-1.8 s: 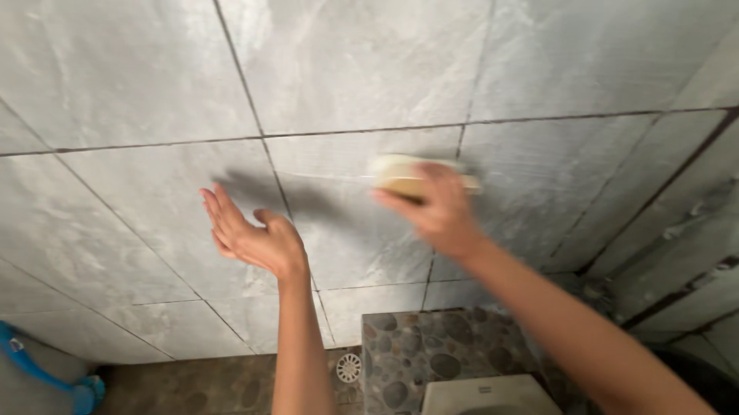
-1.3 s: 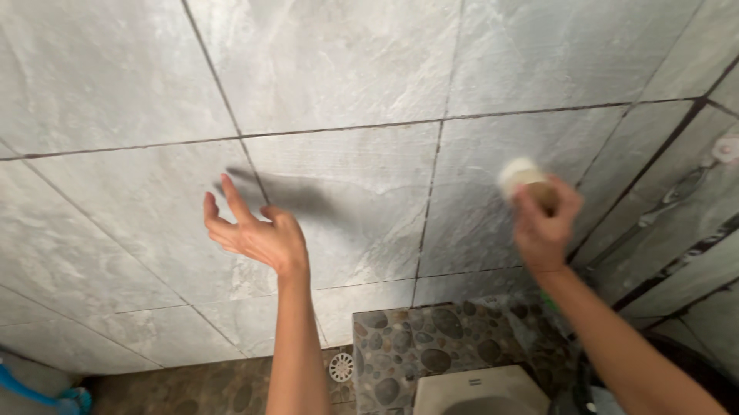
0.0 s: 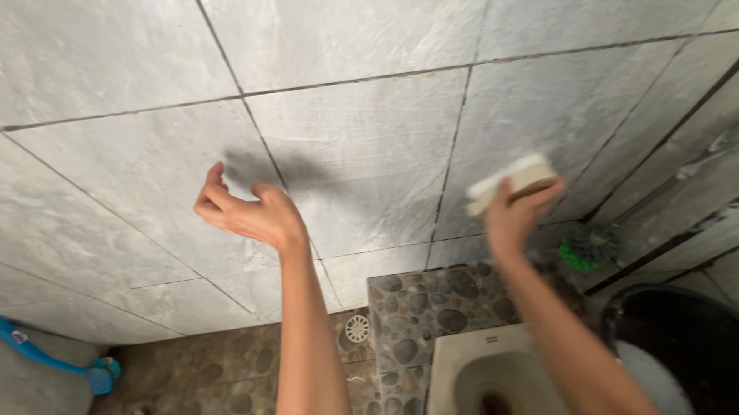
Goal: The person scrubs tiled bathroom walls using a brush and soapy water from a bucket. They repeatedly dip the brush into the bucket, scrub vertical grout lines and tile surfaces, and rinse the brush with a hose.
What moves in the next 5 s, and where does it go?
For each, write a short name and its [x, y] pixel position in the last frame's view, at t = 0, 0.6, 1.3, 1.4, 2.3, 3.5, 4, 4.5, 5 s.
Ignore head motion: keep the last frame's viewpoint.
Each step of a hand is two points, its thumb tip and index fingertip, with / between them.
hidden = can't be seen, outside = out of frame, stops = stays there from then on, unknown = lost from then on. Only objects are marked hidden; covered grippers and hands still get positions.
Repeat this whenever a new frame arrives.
tan scrub brush with white bristles: [512, 184] [451, 191] [383, 243] [393, 240] [662, 387] hidden [481, 132] [489, 131] [472, 167]
left hand: [257, 194]/[221, 167] [259, 198]/[232, 174] [288, 200]/[276, 200] [305, 191]/[295, 192] [461, 233]/[454, 227] [405, 164]/[405, 158] [332, 156]/[321, 137] [336, 147]/[328, 130] [330, 157]/[323, 133]
right hand: [507, 179]/[571, 178] [427, 202]/[479, 184] [370, 256]/[403, 231] [376, 260]/[407, 228] [640, 397]/[634, 340] unknown

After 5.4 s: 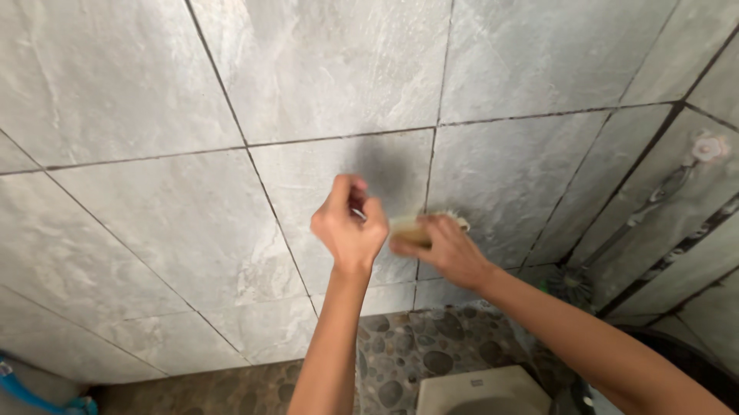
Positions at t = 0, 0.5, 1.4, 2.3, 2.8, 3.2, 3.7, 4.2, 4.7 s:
tan scrub brush with white bristles: [425, 231] [435, 163] [357, 71] [337, 23] [314, 72] [247, 127] [371, 107] [187, 52] outside
left hand: [364, 196]/[363, 188] [456, 186]/[410, 174] [337, 90]/[372, 45] [344, 65]/[368, 8] [326, 75]/[302, 88] [265, 129]/[246, 116] [395, 114]/[361, 104] [217, 66]/[198, 43] outside
right hand: [421, 242]/[388, 240] [435, 192]/[462, 147] [470, 192]/[494, 127] [492, 191]/[500, 138] [489, 183]/[498, 126] [490, 186]/[496, 130] [489, 189]/[512, 125] [497, 171]/[518, 109] [499, 77]/outside

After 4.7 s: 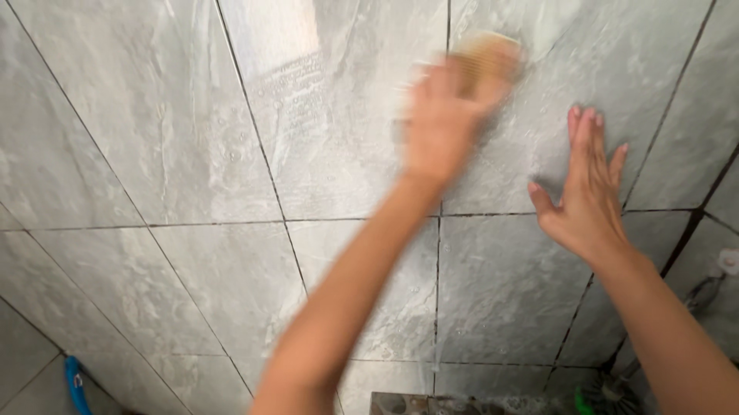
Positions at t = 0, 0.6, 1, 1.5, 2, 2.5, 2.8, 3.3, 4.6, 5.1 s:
tan scrub brush with white bristles: [473, 71] [190, 110] [518, 22] outside [247, 39] [595, 83] [388, 68] [275, 137] [328, 210] [508, 201]
left hand: [460, 98]/[503, 69] [209, 120]/[174, 74] [483, 66]/[544, 9] [287, 30]/outside [265, 40]/[222, 35] [589, 104]/[664, 77] [382, 107]/[406, 54] [288, 148]/[271, 123] [344, 208]/[332, 204] [507, 217]/[548, 210]
right hand: [532, 188]/[589, 113] [532, 184]/[572, 114] [555, 182]/[610, 107] [553, 189]/[603, 119] [561, 197]/[616, 130] [581, 224]/[643, 167] [569, 241]/[624, 185] [561, 255]/[610, 200] [567, 272]/[599, 219] [574, 274]/[607, 225]

